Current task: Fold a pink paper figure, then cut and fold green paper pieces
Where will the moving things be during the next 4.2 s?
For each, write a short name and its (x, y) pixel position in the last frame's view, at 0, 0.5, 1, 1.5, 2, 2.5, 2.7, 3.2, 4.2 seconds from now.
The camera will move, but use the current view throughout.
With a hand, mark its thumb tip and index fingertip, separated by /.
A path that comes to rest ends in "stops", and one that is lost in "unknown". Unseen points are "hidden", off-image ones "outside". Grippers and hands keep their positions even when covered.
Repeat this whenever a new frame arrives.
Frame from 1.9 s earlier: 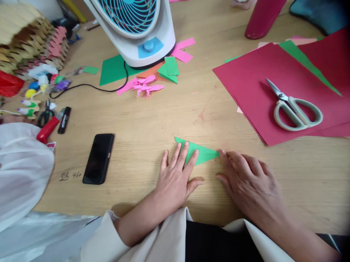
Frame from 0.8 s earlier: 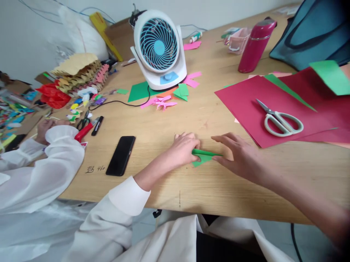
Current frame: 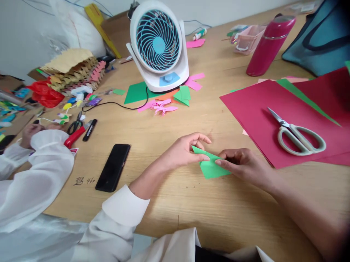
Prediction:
folded green paper triangle: (212, 165) (214, 158) (214, 156) (217, 156) (208, 149) (204, 156) (203, 156) (203, 157) (202, 150)
left hand: (209, 159)/(210, 145) (213, 158)/(209, 148) (216, 157)/(207, 160) (219, 158)/(204, 163) (208, 145)/(195, 151) (212, 148)/(203, 150) (212, 148)/(206, 148) (209, 146)/(202, 149) (206, 144)/(192, 148)
right hand: (214, 162)/(220, 171) (217, 154)/(221, 164) (216, 157)/(220, 164) (213, 164)/(218, 167) (216, 161)/(226, 169) (213, 169)/(223, 174) (213, 169)/(223, 175) (213, 170)/(224, 176) (216, 167)/(229, 174)

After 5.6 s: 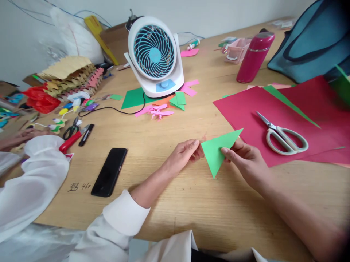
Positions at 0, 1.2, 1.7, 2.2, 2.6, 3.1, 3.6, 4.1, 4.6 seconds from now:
folded green paper triangle: (217, 150) (205, 147) (217, 154) (214, 156) (214, 154) (213, 154) (211, 156) stops
left hand: (201, 141)/(203, 154) (201, 143)/(201, 139) (207, 148)/(207, 152) (210, 155)/(204, 160) (208, 156)/(204, 159) (206, 155)/(203, 159) (206, 154)/(202, 157) (208, 154)/(204, 157) (209, 154)/(204, 157)
right hand: (221, 149)/(221, 153) (230, 144)/(214, 143) (219, 150)/(214, 149) (213, 158)/(216, 160) (212, 155)/(216, 158) (211, 157)/(217, 160) (212, 157)/(217, 161) (214, 156)/(217, 156) (215, 154)/(218, 157)

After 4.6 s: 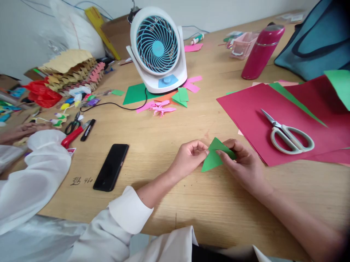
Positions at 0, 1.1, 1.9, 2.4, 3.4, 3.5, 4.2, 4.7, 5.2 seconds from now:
folded green paper triangle: (215, 154) (210, 160) (212, 160) (211, 160) (212, 151) (212, 150) (212, 145) stops
left hand: (212, 152)/(207, 154) (207, 151)/(205, 152) (214, 150)/(209, 151) (214, 151)/(208, 151) (208, 145)/(200, 143) (208, 145)/(200, 143) (213, 147)/(202, 155) stops
right hand: (218, 152)/(221, 155) (222, 156)/(212, 158) (222, 155)/(211, 158) (221, 157)/(209, 161) (204, 160)/(214, 171) (204, 160)/(216, 173) (213, 151)/(216, 163) (211, 152)/(216, 164) (206, 158)/(214, 169)

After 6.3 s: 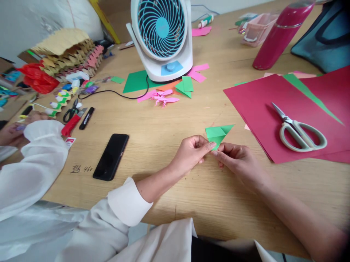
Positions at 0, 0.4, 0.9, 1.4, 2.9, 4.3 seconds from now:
folded green paper triangle: (217, 135) (217, 135) (221, 136) (220, 138) (215, 135) (223, 147)
left hand: (220, 143)/(208, 150) (221, 143)/(208, 150) (223, 146)/(211, 150) (216, 137)/(210, 142) (213, 138)/(203, 145) (221, 152)/(208, 155)

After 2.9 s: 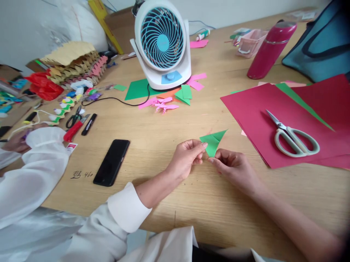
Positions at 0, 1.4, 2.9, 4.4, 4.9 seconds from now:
folded green paper triangle: (213, 141) (221, 153) (217, 151) (212, 146) (213, 146)
left hand: (211, 145)/(201, 151) (219, 158)/(206, 161) (217, 158)/(208, 160) (212, 147)/(201, 152) (213, 147)/(202, 153)
right hand: (207, 160)/(216, 167) (214, 159)/(217, 161) (215, 159)/(220, 164) (215, 154)/(218, 157) (220, 147)/(221, 158)

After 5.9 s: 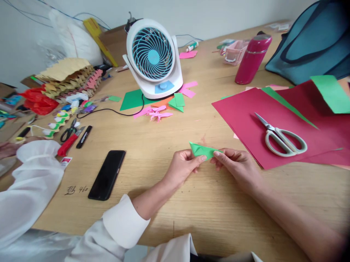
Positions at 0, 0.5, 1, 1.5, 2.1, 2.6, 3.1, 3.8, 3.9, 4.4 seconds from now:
folded green paper triangle: (203, 151) (205, 151) (207, 150) (208, 151) (209, 152) (210, 153) (210, 153) (210, 155) (210, 155) (211, 152)
left hand: (209, 157)/(202, 162) (209, 157)/(202, 163) (209, 157)/(200, 166) (209, 157)/(199, 164) (209, 156)/(199, 164) (209, 156)/(197, 165) (208, 155)/(195, 165) (203, 151)/(193, 158) (201, 148)/(192, 155) (208, 154)/(202, 159)
right hand: (213, 152)/(215, 166) (206, 159)/(213, 165) (208, 157)/(215, 163) (206, 159)/(215, 164) (206, 161)/(215, 167) (205, 163)/(213, 172) (205, 163)/(215, 174) stops

